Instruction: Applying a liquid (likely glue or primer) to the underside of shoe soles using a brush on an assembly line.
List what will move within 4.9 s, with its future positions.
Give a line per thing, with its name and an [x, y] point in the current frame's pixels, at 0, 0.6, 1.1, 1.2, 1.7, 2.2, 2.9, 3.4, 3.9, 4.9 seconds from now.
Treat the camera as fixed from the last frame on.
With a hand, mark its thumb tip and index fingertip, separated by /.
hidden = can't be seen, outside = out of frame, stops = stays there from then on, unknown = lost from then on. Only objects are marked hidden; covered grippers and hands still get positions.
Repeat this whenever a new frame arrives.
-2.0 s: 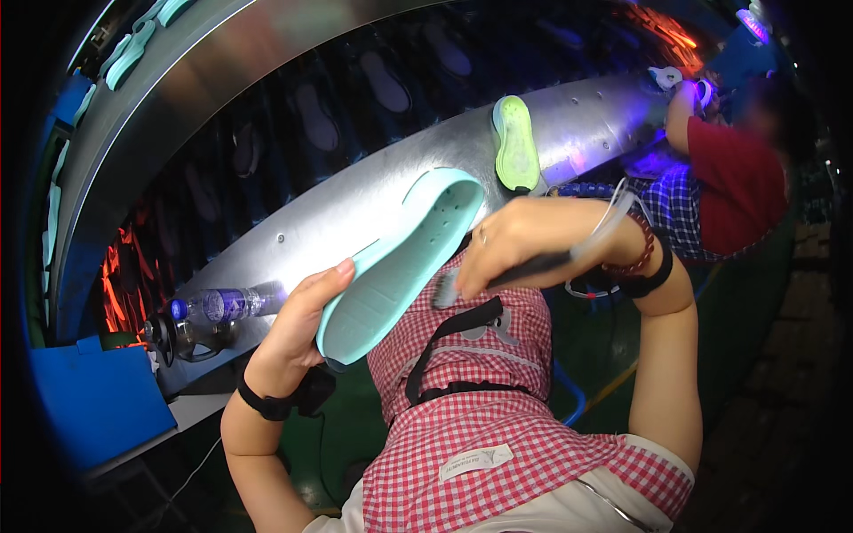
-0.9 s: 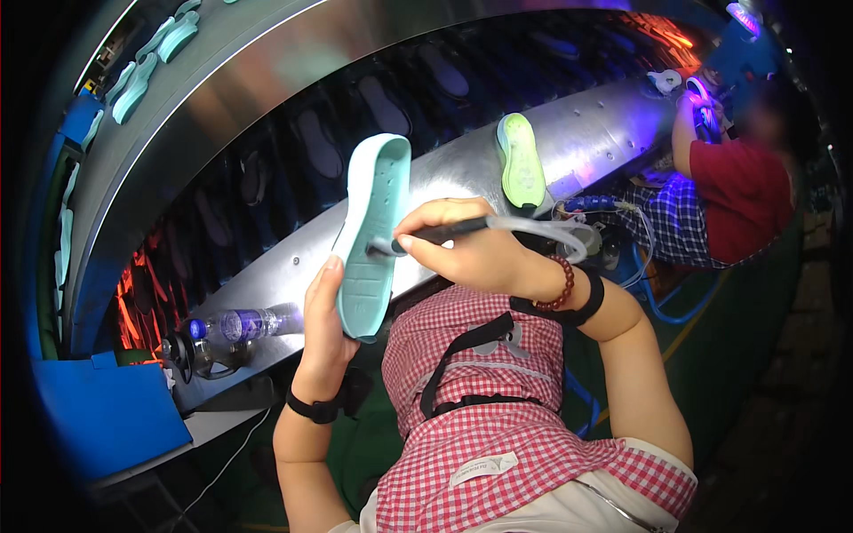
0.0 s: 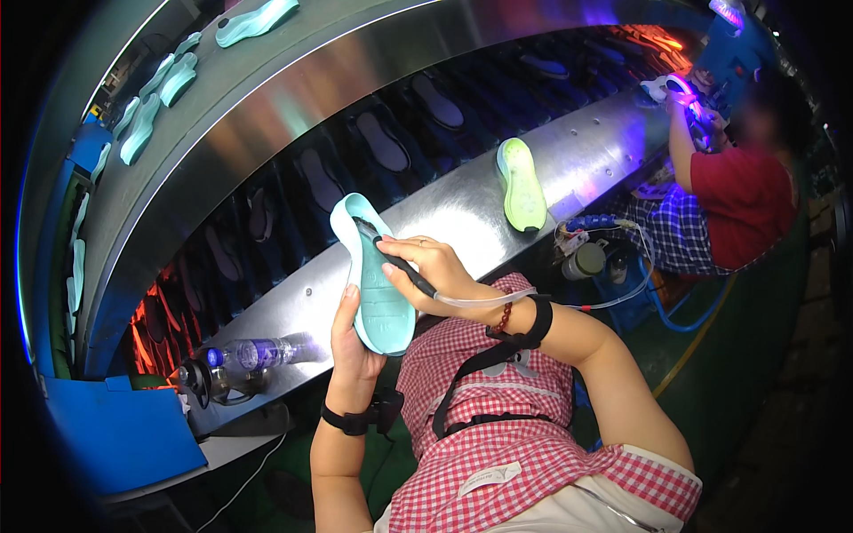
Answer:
black-handled glue brush with feed tube: [403, 265] [440, 269] [443, 304] [490, 271] [484, 243] [473, 231] [506, 219] [522, 227] [440, 263] [430, 332]
turquoise shoe sole: [376, 274] [360, 268] [359, 283] [336, 288] [81, 243] [79, 260] stops
turquoise shoe sole: [140, 129] [140, 129] [140, 129] [140, 129] [140, 129] [136, 132] [261, 21] [203, 178] [419, 307] [396, 313]
turquoise shoe sole: [179, 80] [179, 80] [179, 80] [179, 80] [179, 80] [179, 80] outside [317, 4] [317, 4] hidden
left hand: [351, 286]/[378, 267] [318, 295]/[360, 272] [313, 315]/[347, 288] [280, 334]/[325, 298] [64, 263]/[80, 250] [140, 169]/[128, 130] [238, 50]/[233, 43] [199, 273]/[212, 244] [348, 299]/[418, 266] [332, 307]/[374, 269]
right hand: [390, 271]/[383, 245] [437, 263]/[409, 257] [454, 301]/[428, 299] [527, 256]/[489, 257] [519, 227]/[490, 227] [498, 221]/[475, 221] [519, 219]/[504, 208] [530, 225]/[521, 216] [443, 262]/[432, 254] [418, 350]/[403, 338]

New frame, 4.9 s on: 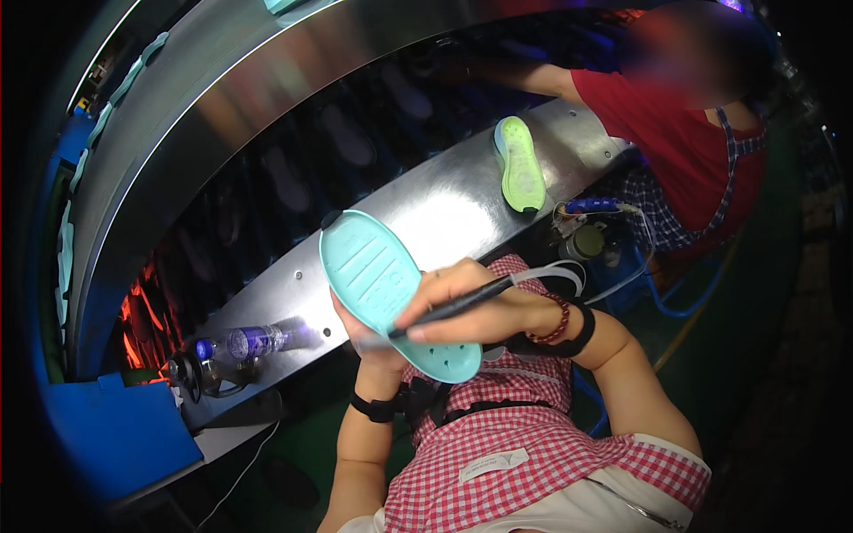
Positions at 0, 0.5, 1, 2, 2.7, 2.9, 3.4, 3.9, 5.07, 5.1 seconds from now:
black-handled glue brush with feed tube: [433, 316] [446, 290] [449, 291] [506, 307] [479, 314] [445, 281] [429, 296] [458, 326] [456, 340] [454, 322]
turquoise shoe sole: [393, 296] [329, 284] [308, 280] [423, 292] [345, 299] [384, 300] [357, 303] [310, 305] [351, 222] [368, 222]
left hand: [325, 291]/[370, 249] [263, 316]/[302, 244] [236, 321]/[277, 236] [361, 297]/[398, 292] [275, 291]/[317, 256] [312, 284]/[368, 247] [275, 309]/[331, 245] [226, 339]/[266, 255] [290, 276]/[342, 238] [299, 270]/[350, 238]
right hand: [421, 335]/[404, 322] [436, 304]/[420, 284] [450, 304]/[431, 290] [499, 329]/[476, 327] [485, 331]/[470, 310] [435, 295]/[423, 279] [427, 322]/[408, 303] [465, 347]/[443, 333] [454, 349]/[432, 335] [459, 343]/[436, 328]

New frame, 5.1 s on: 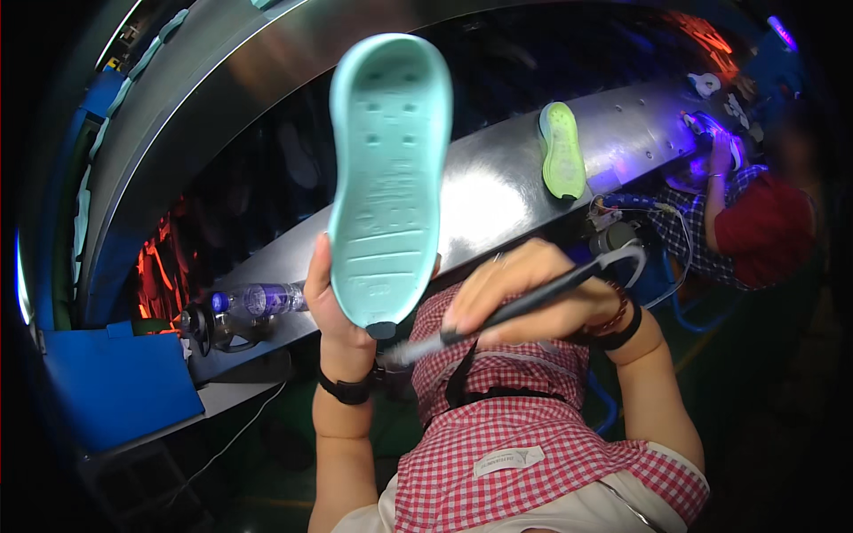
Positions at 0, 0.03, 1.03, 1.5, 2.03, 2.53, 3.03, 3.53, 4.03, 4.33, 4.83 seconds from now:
black-handled glue brush with feed tube: [486, 320] [488, 300] [538, 266] [507, 180] [566, 210] [516, 208] [549, 208] [457, 219] [449, 280] [466, 226] [488, 311]
turquoise shoe sole: [386, 187] [405, 188] [430, 261] [436, 230] [203, 219] [86, 194] stops
turquoise shoe sole: hidden hidden hidden hidden outside outside [192, 110] [428, 268] [405, 255] [427, 271] [380, 262]
left hand: [318, 235]/[377, 201] [328, 230]/[385, 202] [383, 264]/[408, 258] [392, 240]/[433, 233] [155, 294]/[201, 238] [250, 21]/[218, 1] [179, 215]/[201, 175] [357, 262]/[427, 231] [348, 254]/[392, 221] [354, 255]/[418, 225] [315, 266]/[375, 213]
right hand: [484, 329]/[463, 312] [490, 323]/[469, 305] [536, 285]/[513, 275] [498, 186]/[489, 177] [587, 213]/[571, 196] [521, 212]/[512, 193] [554, 211]/[546, 196] [458, 220]/[447, 210] [445, 285]/[433, 269] [457, 239]/[448, 224] [484, 333]/[463, 318]

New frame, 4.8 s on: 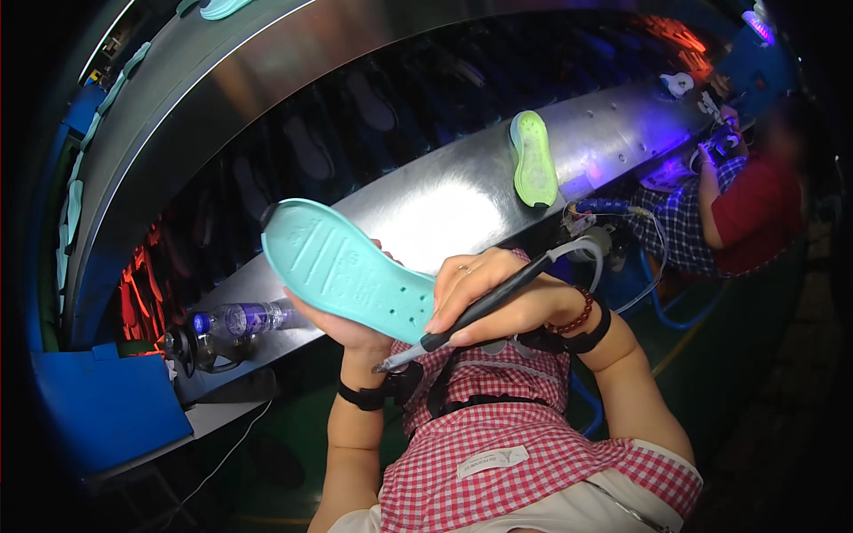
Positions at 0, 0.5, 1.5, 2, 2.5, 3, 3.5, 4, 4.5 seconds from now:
black-handled glue brush with feed tube: [460, 321] [458, 315] [476, 313] [507, 308] [453, 300] [470, 327] [463, 336] [437, 301] [430, 334]
turquoise shoe sole: [353, 276] [311, 280] [425, 262] [410, 295] [370, 281] [356, 281] [320, 285] [326, 227] [318, 211]
left hand: [292, 282]/[348, 228] [236, 322]/[277, 231] [358, 285]/[404, 268] [323, 304]/[371, 293] [292, 266]/[353, 218] [278, 289]/[333, 233] [234, 311]/[293, 225] [280, 289]/[322, 225] [277, 278]/[316, 218]
right hand: [458, 343]/[436, 329] [458, 333]/[440, 319] [470, 337]/[448, 328] [510, 327]/[488, 319] [454, 316]/[440, 294] [464, 343]/[454, 334] [462, 350]/[442, 336] [438, 310]/[426, 292] [428, 339]/[415, 320]

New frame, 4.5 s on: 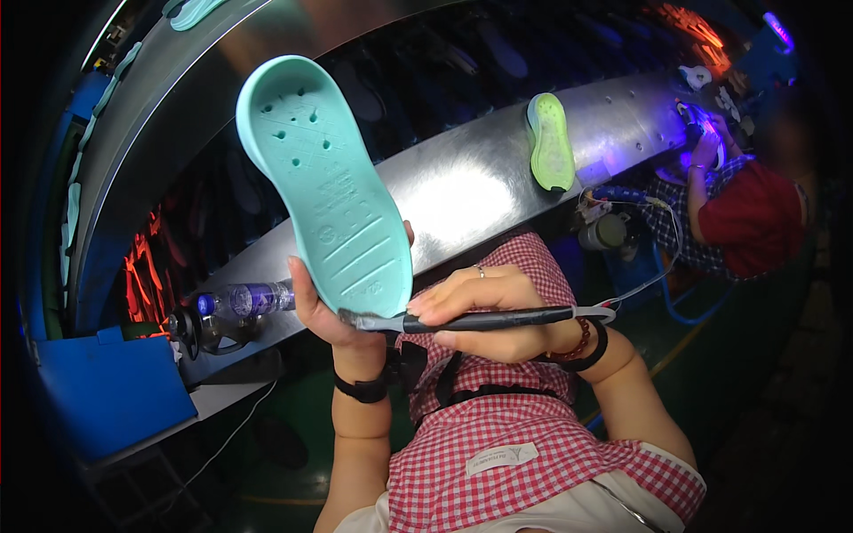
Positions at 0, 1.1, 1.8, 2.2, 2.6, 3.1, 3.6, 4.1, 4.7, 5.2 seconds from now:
black-handled glue brush with feed tube: [446, 322] [512, 314] [519, 274] [475, 245] [488, 208] [516, 228] [513, 234] [530, 220] [471, 221] [430, 254]
turquoise shoe sole: [329, 191] [450, 248] [426, 262] [428, 233] [423, 232] [67, 183] [72, 187] stops
turquoise shoe sole: [197, 12] [197, 12] [197, 12] [197, 12] [197, 12] [197, 12] [148, 16] [162, 85] [432, 258] [418, 249]
left hand: [285, 261]/[327, 198] [386, 246]/[424, 236] [375, 263]/[401, 259] [376, 251]/[414, 236] [375, 257]/[407, 241] [68, 257]/[78, 206] outside [185, 188]/[194, 147] [360, 245]/[437, 217] [356, 249]/[400, 213]
right hand: [445, 328]/[432, 308] [496, 327]/[474, 321] [525, 290]/[498, 278] [469, 264]/[453, 251] [470, 210]/[468, 185] [533, 226]/[515, 215] [534, 231]/[514, 223] [537, 229]/[531, 204] [473, 225]/[461, 214] [423, 262]/[411, 243]

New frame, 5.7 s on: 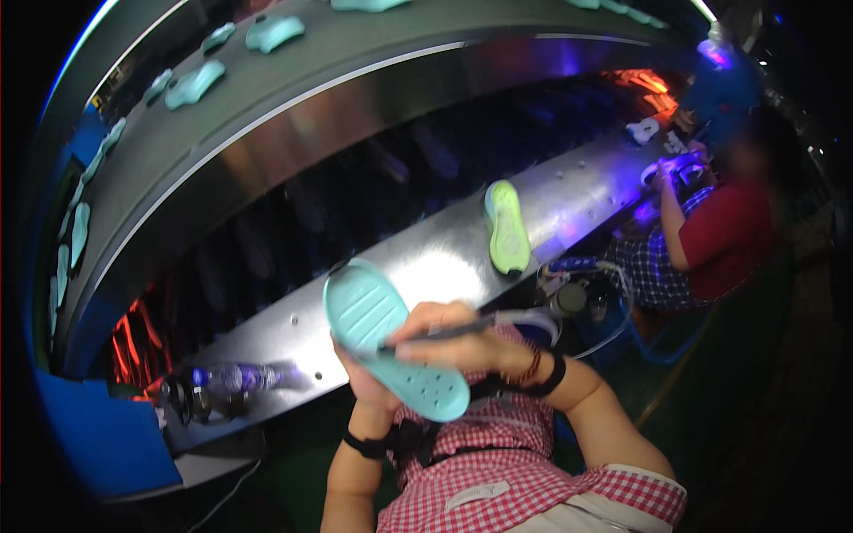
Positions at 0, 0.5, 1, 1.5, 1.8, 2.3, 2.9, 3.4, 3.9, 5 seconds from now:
black-handled glue brush with feed tube: [420, 340] [431, 326] [429, 382] [422, 349] [425, 356] [431, 346] [438, 372] [441, 383] [458, 373] [424, 335]
turquoise shoe sole: [393, 342] [390, 344] [384, 346] [384, 345] [381, 346] [354, 334] [306, 339] [352, 287] [419, 336] [369, 351]
left hand: [327, 335]/[371, 303] [327, 339]/[377, 307] [322, 343]/[376, 315] [316, 344]/[361, 309] [315, 347]/[364, 311] [289, 349]/[342, 300] [242, 370]/[283, 297] [309, 348]/[353, 313] [366, 346]/[403, 334] [297, 341]/[355, 302]
right hand: [406, 354]/[394, 339] [420, 347]/[406, 335] [431, 397]/[412, 386] [419, 362]/[405, 347] [421, 372]/[406, 359] [432, 361]/[416, 346] [439, 384]/[423, 371] [442, 400]/[420, 388] [467, 384]/[446, 377] [415, 351]/[404, 335]

